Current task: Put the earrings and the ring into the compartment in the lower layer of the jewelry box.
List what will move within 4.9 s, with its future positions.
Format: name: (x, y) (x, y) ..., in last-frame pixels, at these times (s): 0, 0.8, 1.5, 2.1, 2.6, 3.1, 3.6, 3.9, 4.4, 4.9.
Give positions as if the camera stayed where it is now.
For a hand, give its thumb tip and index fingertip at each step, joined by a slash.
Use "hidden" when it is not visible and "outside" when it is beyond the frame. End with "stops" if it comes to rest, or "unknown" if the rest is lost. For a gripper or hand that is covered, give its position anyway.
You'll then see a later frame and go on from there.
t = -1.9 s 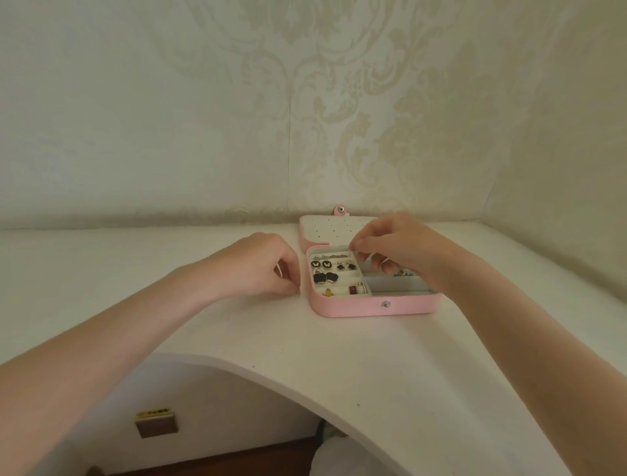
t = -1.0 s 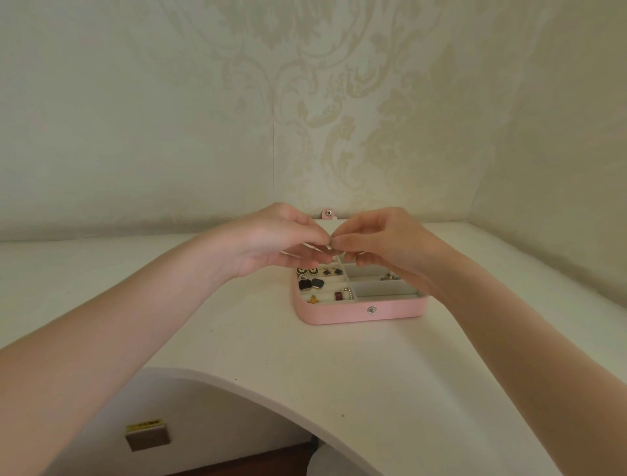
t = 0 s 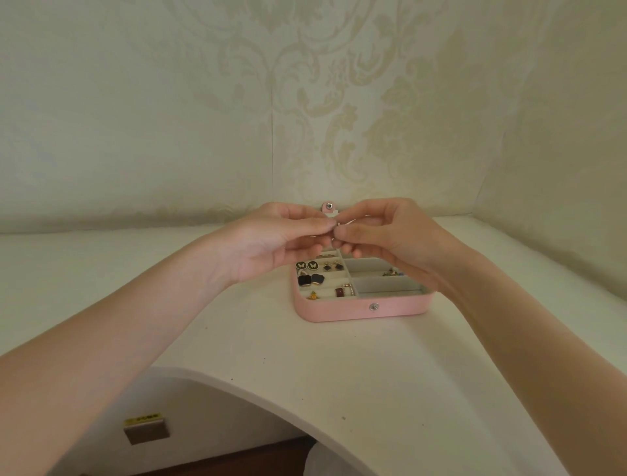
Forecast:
gold padlock-shaped earring: (336, 227) (332, 229) (334, 259) (336, 268) (327, 274) (335, 280) stops
left hand: (338, 226)/(338, 225) (336, 225)/(341, 228) (334, 254)/(335, 252) (335, 268)/(340, 267) (314, 268)/(324, 269) (316, 247)/(325, 247) (323, 275)/(345, 280) (318, 279)/(339, 282) stops
right hand: (333, 236)/(329, 229) (330, 231)/(341, 235) (335, 259)/(333, 258) (340, 273)/(339, 279) (336, 274)/(351, 271) (341, 278)/(355, 271) (339, 279)/(350, 266) (335, 281)/(344, 270) (333, 279)/(341, 272) (331, 280)/(338, 274)

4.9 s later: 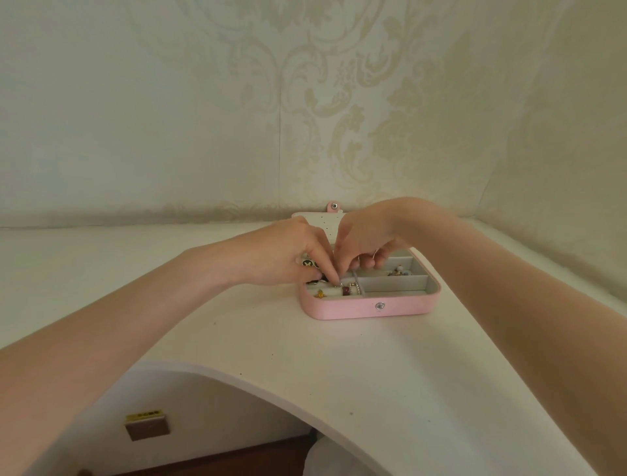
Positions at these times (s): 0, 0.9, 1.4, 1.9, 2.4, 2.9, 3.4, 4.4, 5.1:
gold ring: hidden (449, 272) (446, 273) (418, 228) hidden hidden hidden hidden hidden
silver triangle earring: hidden (482, 290) (482, 290) (482, 290) (477, 294) (379, 240) (347, 253) (328, 260) (327, 264)
left hand: (323, 275)/(346, 281) (341, 244)/(365, 253) (389, 242)/(408, 253) (404, 222)/(407, 217) (403, 240)/(409, 238) (372, 242)/(380, 236) (340, 258)/(346, 252) (315, 274)/(336, 274) (313, 277)/(336, 273)
right hand: (337, 279)/(345, 272) (384, 239)/(382, 243) (442, 263)/(432, 265) (401, 228)/(399, 221) (473, 290)/(463, 286) (374, 245)/(380, 243) (349, 223)/(345, 244) (333, 259)/(326, 256) (320, 265)/(313, 268)

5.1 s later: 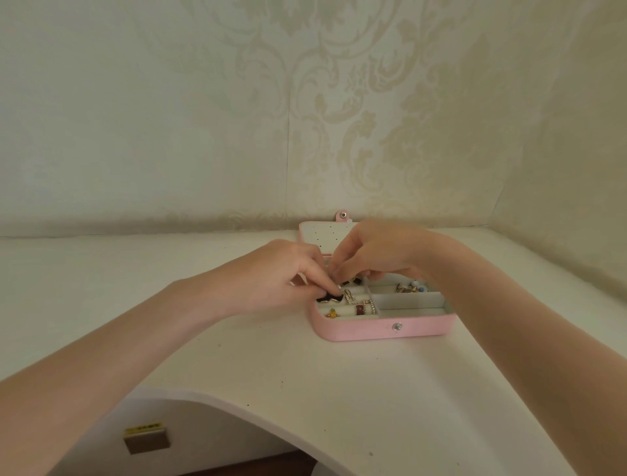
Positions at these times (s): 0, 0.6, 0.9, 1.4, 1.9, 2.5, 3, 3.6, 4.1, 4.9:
pink jewelry box: (379, 297) (379, 297) (379, 297) (379, 297) (379, 297) (379, 297) (334, 296) (378, 294) stops
gold padlock-shaped earring: hidden hidden hidden hidden hidden hidden hidden hidden (361, 260) (390, 231)
left hand: (324, 294)/(348, 290) (320, 273)/(341, 278) (351, 252)/(373, 257) (380, 255)/(398, 258) (396, 274)/(400, 272) (389, 292)/(388, 286) (363, 285)/(368, 270) (343, 271)/(343, 269) (330, 249)/(359, 237) (381, 241)/(396, 234)
right hand: (331, 281)/(324, 283) (336, 272)/(337, 274) (397, 274)/(404, 277) (398, 264)/(403, 266) (400, 266)/(407, 269) (399, 290)/(397, 286) (384, 239)/(389, 253) (410, 290)/(409, 282) (362, 265)/(361, 261) (393, 235)/(388, 231)

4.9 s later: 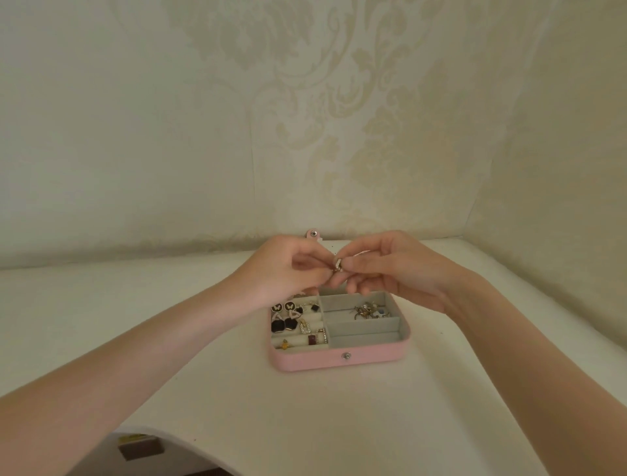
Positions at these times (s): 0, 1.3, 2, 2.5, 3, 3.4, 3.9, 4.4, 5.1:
gold padlock-shaped earring: (338, 264) (327, 316) (330, 314) (331, 315) (330, 317) (329, 313) (330, 315) (331, 310) (338, 290)
left hand: (332, 272)/(344, 266) (298, 300)/(303, 302) (300, 299)/(308, 297) (305, 301)/(306, 300) (305, 302)/(305, 304) (312, 291)/(312, 291) (309, 308)/(312, 302) (309, 300)/(312, 294) (294, 283)/(301, 285)
right hand: (339, 270)/(335, 265) (325, 317)/(320, 311) (329, 315)/(323, 312) (329, 316)/(323, 312) (328, 316)/(321, 313) (326, 314)/(316, 309) (325, 309)/(312, 312) (325, 303)/(308, 301) (336, 285)/(324, 284)

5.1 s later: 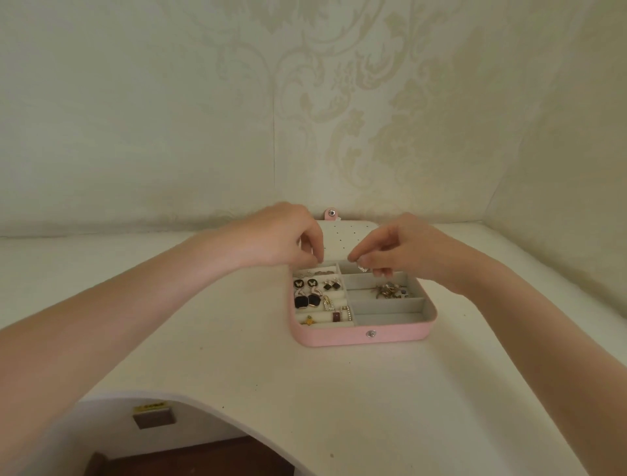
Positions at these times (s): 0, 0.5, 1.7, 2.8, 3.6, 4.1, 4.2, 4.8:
gold padlock-shaped earring: (362, 268) (356, 272) (335, 297) (340, 302) stops
left hand: (317, 260)/(323, 262) (319, 290)/(326, 289) (331, 295)/(331, 290) (331, 296)/(329, 292) (337, 290)/(340, 293) (338, 286)/(339, 290) (335, 281)/(337, 281) (340, 298)/(344, 298)
right hand: (361, 263)/(348, 261) (354, 267)/(344, 266) (328, 298)/(325, 296) (341, 297)/(339, 299) (332, 305)/(336, 305) (339, 300)/(340, 304) (346, 293)/(347, 298) (344, 309)/(341, 313)

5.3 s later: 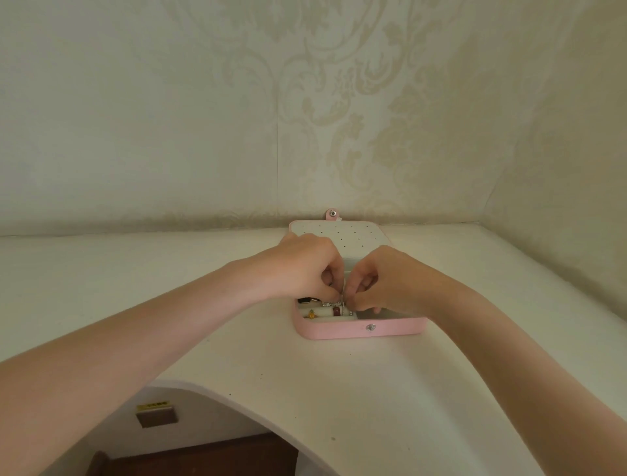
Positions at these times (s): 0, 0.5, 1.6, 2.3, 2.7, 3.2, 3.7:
pink jewelry box: (358, 294) (358, 294) (358, 291) (358, 271) (360, 286) (356, 286) (353, 286)
gold padlock-shaped earring: (343, 301) (339, 300) (335, 287) (335, 287) hidden hidden hidden
left hand: (341, 296)/(340, 293) (341, 298)/(342, 296) (304, 241)/(301, 231) (313, 210)/(320, 192) (330, 287)/(336, 272) (341, 287)/(339, 272) (332, 296)/(340, 271)
right hand: (348, 304)/(345, 307) (335, 301)/(335, 300) (376, 241)/(376, 237) (397, 218)/(400, 204) (376, 287)/(372, 245) (353, 309)/(348, 247) (354, 306)/(357, 267)

